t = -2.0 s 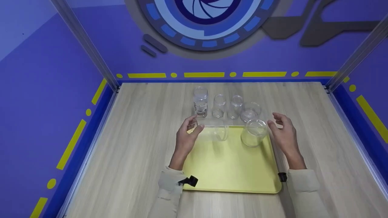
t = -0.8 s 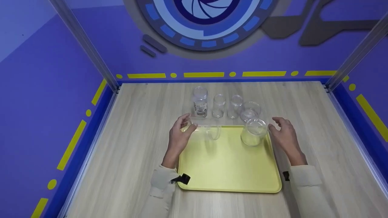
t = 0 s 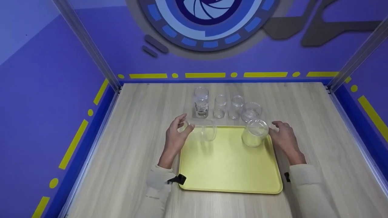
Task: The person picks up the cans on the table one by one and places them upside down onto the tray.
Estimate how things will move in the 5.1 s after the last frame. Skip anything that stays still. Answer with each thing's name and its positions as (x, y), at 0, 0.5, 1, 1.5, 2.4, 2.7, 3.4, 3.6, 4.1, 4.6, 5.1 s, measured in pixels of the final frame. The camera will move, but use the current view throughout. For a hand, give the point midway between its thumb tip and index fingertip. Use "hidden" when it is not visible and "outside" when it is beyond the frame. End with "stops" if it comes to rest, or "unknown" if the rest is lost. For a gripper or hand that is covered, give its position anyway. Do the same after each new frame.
right hand: (272, 127) (272, 129) (270, 132) (270, 136) (271, 137) stops

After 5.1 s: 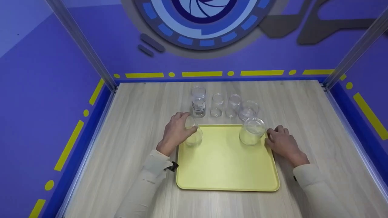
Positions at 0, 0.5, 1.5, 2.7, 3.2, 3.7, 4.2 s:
left hand: (196, 122) (197, 122) (200, 123) (203, 123) (200, 116) (202, 110) (203, 106)

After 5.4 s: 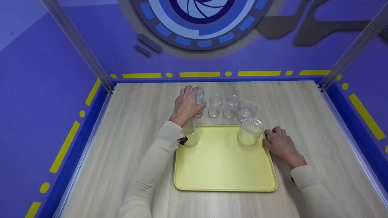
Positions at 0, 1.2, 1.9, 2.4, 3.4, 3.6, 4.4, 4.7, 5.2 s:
left hand: (204, 97) (206, 94) (203, 95) (202, 95) (198, 96) (196, 95) (192, 94) (190, 94) (186, 93)

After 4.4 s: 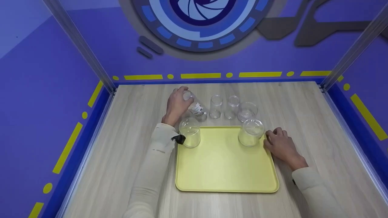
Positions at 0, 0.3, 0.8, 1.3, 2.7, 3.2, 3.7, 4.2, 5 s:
tall clear can with white label: (195, 106) (194, 105) (193, 102) (192, 104) (192, 105) (193, 105) (193, 106) (196, 110) (199, 118)
left hand: (193, 95) (191, 95) (187, 94) (184, 94) (177, 101) (177, 101) (176, 103) (178, 106) (179, 114)

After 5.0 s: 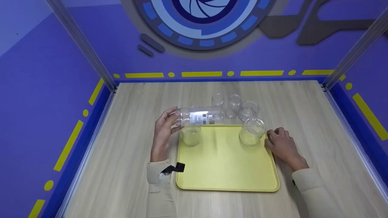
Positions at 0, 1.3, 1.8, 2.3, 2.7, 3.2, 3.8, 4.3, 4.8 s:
tall clear can with white label: (199, 116) (201, 124) stops
left hand: (180, 113) (181, 120) stops
right hand: (269, 138) (269, 138) (269, 136) (272, 132) (274, 127) (276, 122) (274, 120) (271, 119) (266, 117)

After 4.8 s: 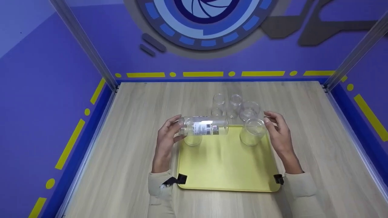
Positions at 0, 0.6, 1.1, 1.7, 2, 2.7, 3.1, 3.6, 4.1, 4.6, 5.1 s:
tall clear can with white label: (204, 126) (204, 126) (205, 126) (206, 126) (205, 126) (207, 127) (207, 127) (208, 128) (209, 128) (210, 128) (212, 128)
right hand: (267, 118) (254, 117) (242, 119) (234, 120) (231, 121) (227, 123) (228, 124) (228, 125) (229, 125) (231, 125) (233, 124)

